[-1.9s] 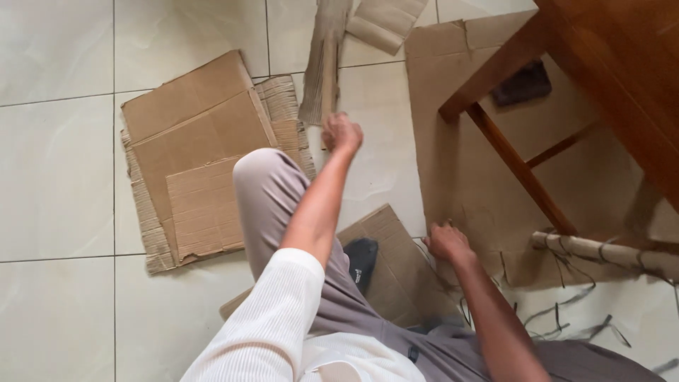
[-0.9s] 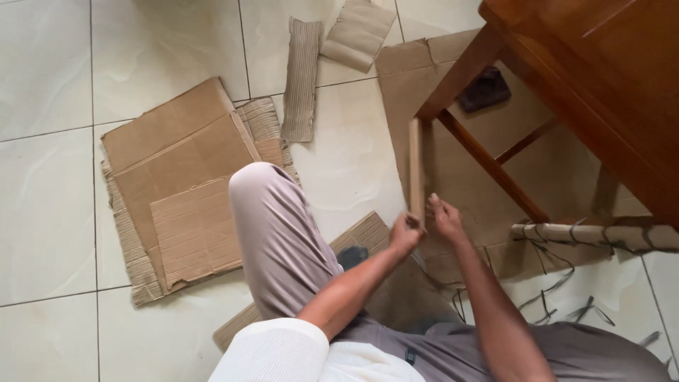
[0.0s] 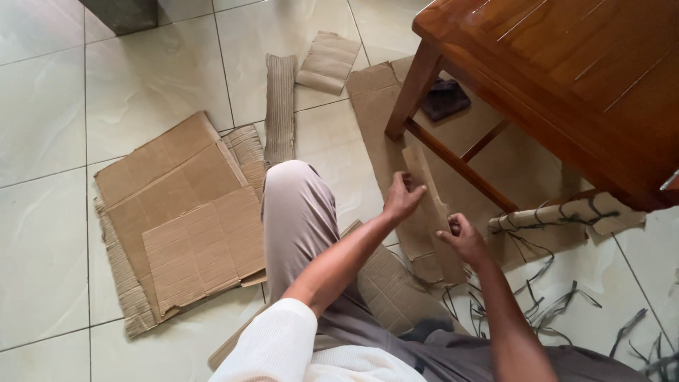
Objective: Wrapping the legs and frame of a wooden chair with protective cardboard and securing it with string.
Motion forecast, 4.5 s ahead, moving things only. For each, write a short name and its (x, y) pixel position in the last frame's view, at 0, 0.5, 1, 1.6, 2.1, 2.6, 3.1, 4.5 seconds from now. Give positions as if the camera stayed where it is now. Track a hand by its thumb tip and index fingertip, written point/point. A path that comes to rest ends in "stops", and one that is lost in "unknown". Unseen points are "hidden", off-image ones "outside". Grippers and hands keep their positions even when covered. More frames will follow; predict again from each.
folded narrow cardboard strip: (433, 212) (435, 185) (447, 176) (452, 173) (461, 174) (461, 180) (457, 188) (448, 181)
left hand: (423, 187)/(409, 177) (428, 175)/(418, 173) (431, 161)/(420, 162) (428, 156)/(420, 153) (449, 175)/(448, 150) (444, 178)/(440, 161) (440, 189)/(433, 173) (424, 273)/(427, 273)
right hand: (437, 232)/(445, 225) (446, 221)/(458, 215) (460, 199)/(481, 185) (466, 195)/(476, 176) (467, 202)/(490, 185) (477, 220)/(497, 189) (475, 226)/(496, 195) (475, 294)/(484, 287)

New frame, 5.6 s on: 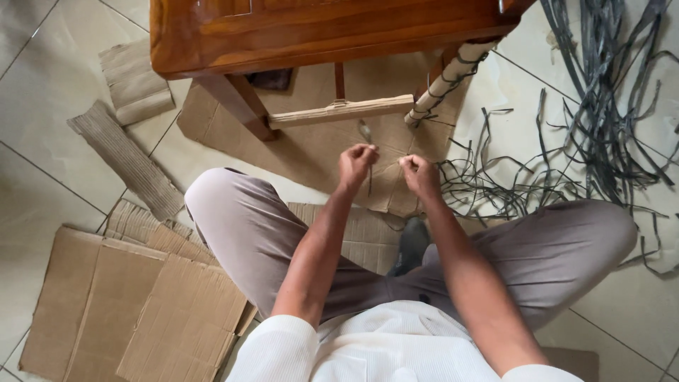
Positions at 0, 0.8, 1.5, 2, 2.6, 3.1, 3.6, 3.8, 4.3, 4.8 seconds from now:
folded narrow cardboard strip: (341, 111) (341, 111) (338, 119) (336, 130) (341, 116) (342, 110) (343, 110) (342, 113) (342, 121) (340, 124)
piece of dark string: (373, 159) (402, 143) (396, 130) (396, 130) (399, 130) (402, 103) (401, 112) (400, 116) (399, 124) (396, 125)
left hand: (371, 147)/(376, 149) (397, 152)/(394, 135) (391, 109)/(385, 111) (398, 105)/(390, 97) (401, 103)/(393, 99) (399, 100)/(395, 95) (402, 105)/(401, 98) (401, 102)/(398, 99) (393, 107)/(391, 105) (393, 108)/(388, 106)
right hand: (400, 160)/(402, 163) (405, 140)/(400, 144) (397, 124)/(395, 127) (393, 126)/(394, 128) (401, 126)/(392, 123) (414, 94)/(407, 103) (409, 88)/(417, 83) (423, 89)/(414, 93) (403, 121)/(399, 114) (397, 123)/(390, 120)

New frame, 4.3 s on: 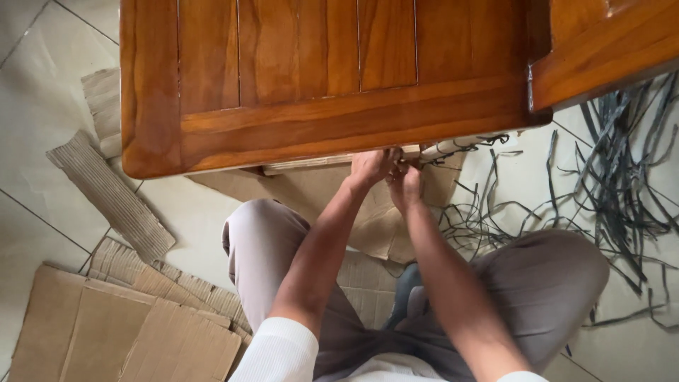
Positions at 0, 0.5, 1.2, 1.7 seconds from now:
right hand: (405, 159)/(401, 152) (398, 163)/(391, 158) (404, 174)/(407, 174) (400, 169)/(402, 165)

